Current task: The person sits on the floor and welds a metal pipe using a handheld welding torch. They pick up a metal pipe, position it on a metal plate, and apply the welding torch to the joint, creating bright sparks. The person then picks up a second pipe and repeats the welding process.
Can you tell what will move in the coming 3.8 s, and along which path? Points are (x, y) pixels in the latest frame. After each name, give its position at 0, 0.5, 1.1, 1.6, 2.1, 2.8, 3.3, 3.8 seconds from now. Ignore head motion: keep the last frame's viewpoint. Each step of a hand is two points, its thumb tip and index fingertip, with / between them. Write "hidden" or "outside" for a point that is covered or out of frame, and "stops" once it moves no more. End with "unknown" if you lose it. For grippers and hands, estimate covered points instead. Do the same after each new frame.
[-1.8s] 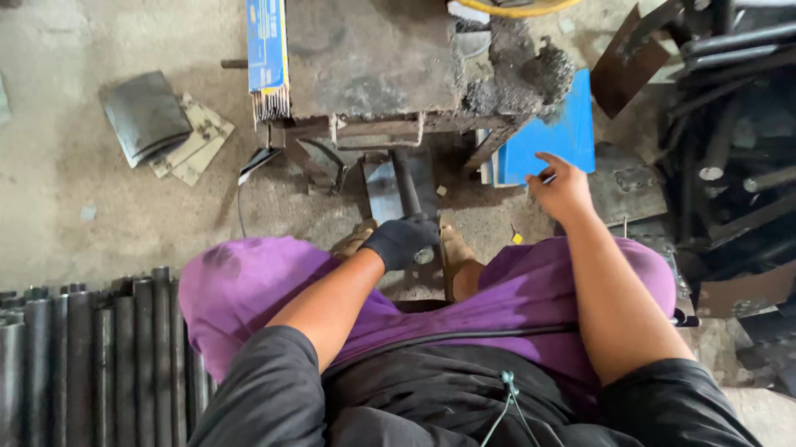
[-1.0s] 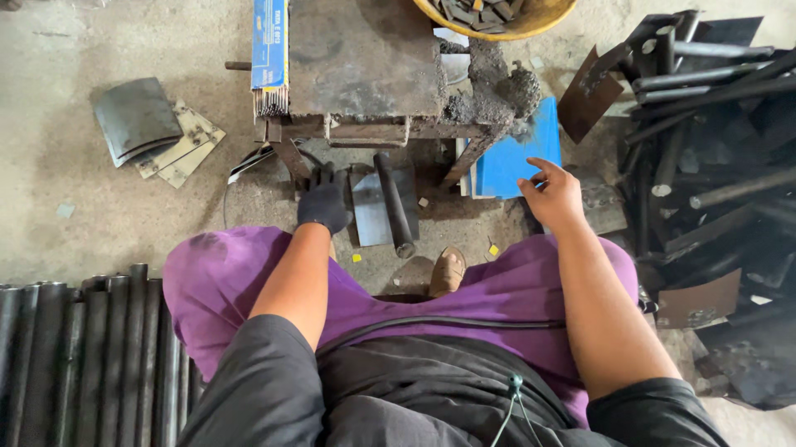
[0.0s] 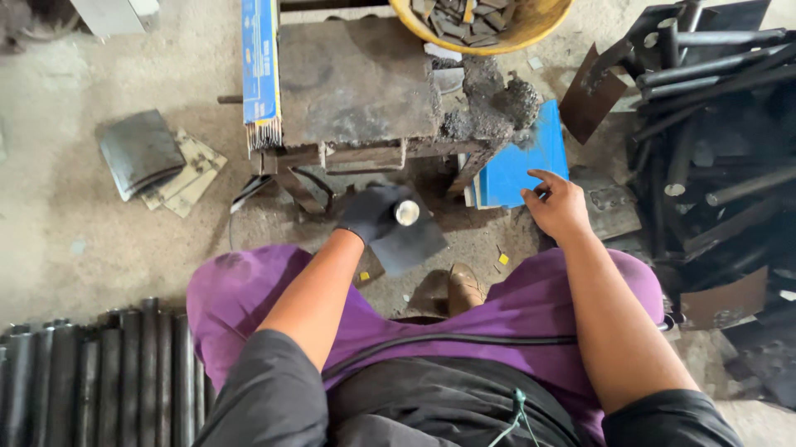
steel pipe with attached plate: (403, 223) (371, 209) (386, 118) (360, 67) (397, 39) stops
yellow bowl of metal pieces: (479, 21) (479, 21) (479, 21) (479, 21) (479, 21) (479, 21) outside outside
left hand: (405, 214)/(409, 203) (396, 118)/(358, 101) (347, 102)/(374, 31) (370, 69)/(388, 5) (322, 69)/(288, 33) (343, 153)/(330, 164) (342, 149)/(328, 157) (333, 139)/(318, 143)
right hand: (523, 193)/(530, 172) (553, 172)/(555, 164) (546, 180)/(551, 173) (534, 179)/(540, 169) (539, 179)/(546, 166) (511, 62)/(524, 42) (485, 104)/(494, 75) (472, 108)/(484, 84)

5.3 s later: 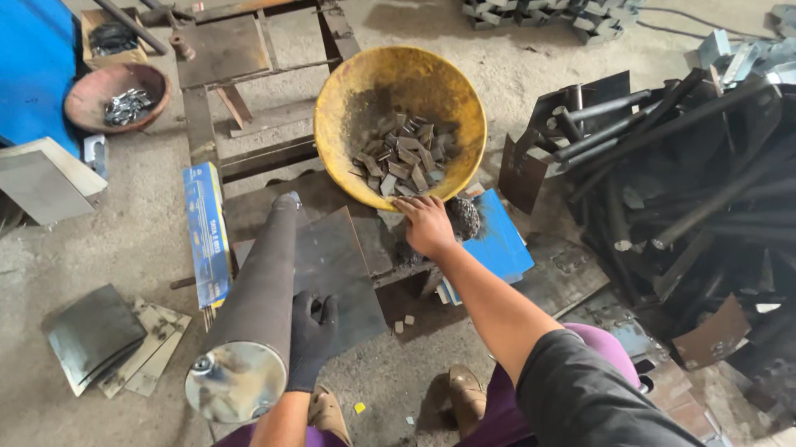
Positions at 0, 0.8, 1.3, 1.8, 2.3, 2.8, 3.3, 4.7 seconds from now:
small metal tab: hidden hidden hidden (385, 142) (386, 311) (370, 308) (344, 295) hidden
welding electrode holder with rod: (659, 389) (659, 389) (659, 389) (659, 389) (659, 389) (659, 389) (648, 347) (454, 253)
left hand: (335, 299)/(323, 302) (330, 297)/(318, 298) (334, 299)/(325, 297) (331, 299)/(323, 294) (371, 301)/(387, 301) (373, 317)/(375, 303) (349, 303)/(351, 301) (302, 248)/(294, 249)
right hand: (411, 223)/(398, 200) (360, 197)/(363, 190) (374, 171)/(382, 158) (385, 158)/(384, 146) (403, 304)/(385, 305) (472, 332)/(460, 309) (638, 338)/(631, 364) (442, 281)/(474, 222)

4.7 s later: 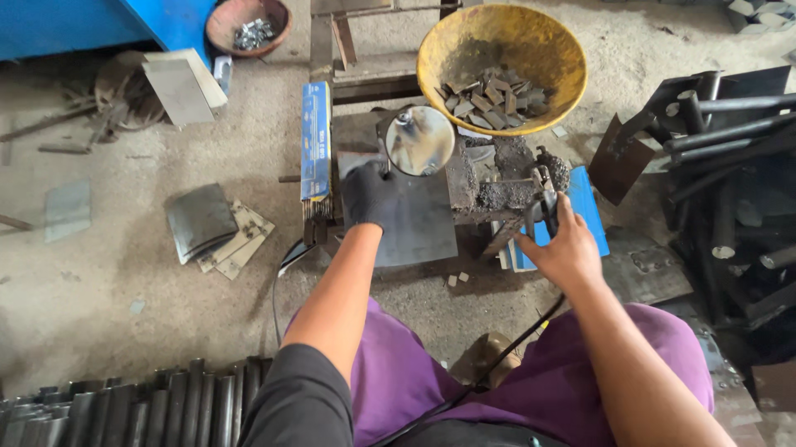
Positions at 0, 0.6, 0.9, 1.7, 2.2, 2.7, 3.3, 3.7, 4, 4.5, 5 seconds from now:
welding electrode holder with rod: (547, 205) (583, 200) (551, 211) (529, 222) (518, 222) (509, 215) (519, 220) (519, 219) (519, 218) (491, 227) (496, 219)
left hand: (392, 170)/(383, 170) (382, 163)/(382, 161) (403, 173)/(406, 168) (388, 162)/(389, 158) (395, 169)/(397, 161) (386, 171)/(383, 162) (387, 166)/(378, 156) (391, 166)/(380, 159) (389, 166)/(379, 161) (385, 164)/(375, 154) (383, 165)/(375, 149)
right hand: (517, 239)/(569, 191) (569, 221)/(584, 192) (575, 207)/(553, 215) (553, 217)/(528, 220) (536, 225)/(525, 211) (505, 233)/(505, 213) (505, 239)/(503, 219) (504, 241)/(502, 221) (493, 247)/(504, 220) (448, 278)/(486, 222) (451, 268)/(490, 216)

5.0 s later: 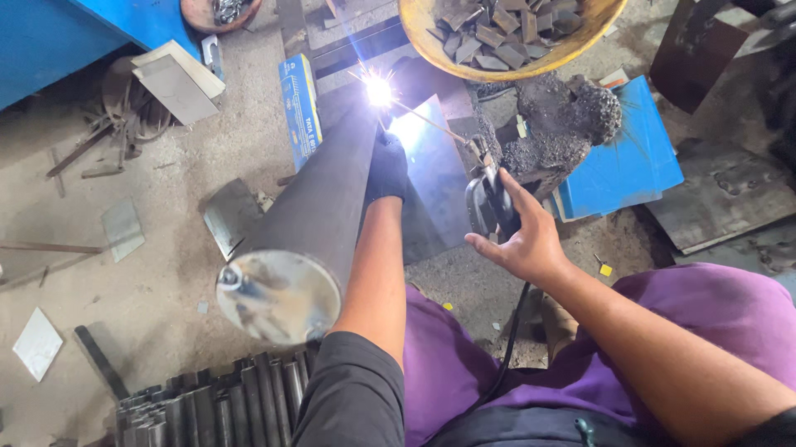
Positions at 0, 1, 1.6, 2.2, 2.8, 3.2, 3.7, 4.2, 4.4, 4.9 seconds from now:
steel pipe with attached plate: (331, 192) (331, 192) (331, 192) (331, 192) (331, 192) (331, 192) (331, 192) (305, 209) (293, 229) (312, 218)
small metal tab: (383, 120) hidden (383, 117) hidden hidden (382, 117) (368, 139) (368, 139) (368, 139) hidden
welding electrode holder with rod: (493, 192) (498, 185) (514, 196) (512, 197) (514, 196) (539, 184) (559, 157) (497, 160) (483, 155) (479, 154)
left hand: (385, 132)/(372, 116) (373, 130)/(364, 130) (379, 134)/(365, 129) (380, 137)/(369, 133) (380, 134)/(371, 134) (382, 133)/(375, 138) (346, 169)/(326, 169) (336, 160)/(334, 140) (348, 168)/(339, 137) (338, 162)/(318, 129)
right hand: (470, 242)/(507, 170) (480, 222)/(510, 163) (512, 211)/(516, 177) (512, 210)/(511, 176) (515, 210)/(512, 174) (549, 190)/(532, 183) (554, 188)/(569, 145) (483, 212)/(516, 150) (468, 206)/(505, 145) (465, 206)/(501, 145)

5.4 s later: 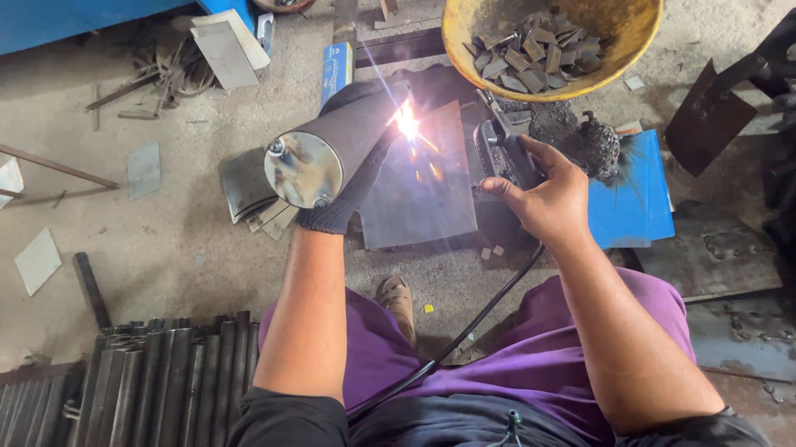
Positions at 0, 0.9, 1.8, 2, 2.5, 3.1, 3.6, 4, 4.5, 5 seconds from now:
welding electrode holder with rod: (506, 143) (495, 151) stops
left hand: (392, 132)/(370, 92) (401, 122)/(391, 92) (399, 128)/(379, 97) (400, 128)/(383, 99) (398, 130)/(387, 103) (396, 132)/(387, 92) (395, 127)/(388, 93) (396, 128)/(377, 93) (396, 123)/(385, 101) (397, 130)/(385, 93)
right hand: (482, 188)/(524, 141) (474, 202)/(517, 147) (478, 207)/(519, 157) (481, 204)/(520, 156) (481, 205)/(518, 156) (477, 204)/(514, 155) (477, 205)/(514, 155) (477, 205)/(514, 155) (475, 206)/(512, 155) (485, 191)/(519, 150)

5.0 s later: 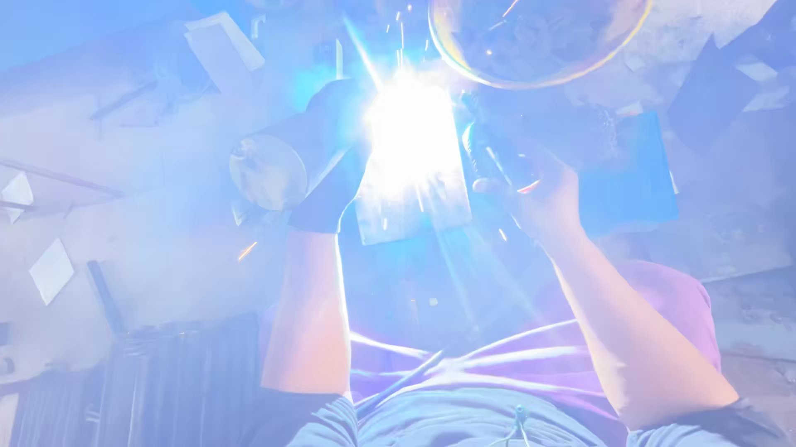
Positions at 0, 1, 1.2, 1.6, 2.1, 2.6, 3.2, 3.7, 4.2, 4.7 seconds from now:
steel pipe with attached plate: (330, 134) (346, 130) (347, 127) (349, 127) (369, 87) stops
welding electrode holder with rod: (491, 147) (508, 167) (506, 169) (506, 171) (548, 142) (434, 195) (412, 169) stops
left hand: (387, 126)/(372, 90) (395, 123)/(378, 92) (391, 124)/(373, 94) (393, 122)/(376, 89) (372, 158)/(354, 145) (384, 153)/(389, 163) (343, 148)/(353, 153) (352, 150)/(358, 154) (351, 150)/(357, 151) (354, 146)/(359, 135)
right hand: (481, 183)/(515, 139) (538, 144)/(509, 172) (538, 145)/(507, 174) (542, 147)/(506, 176) (550, 167)/(556, 129) (460, 225)/(440, 193) (430, 197)/(414, 161) stops

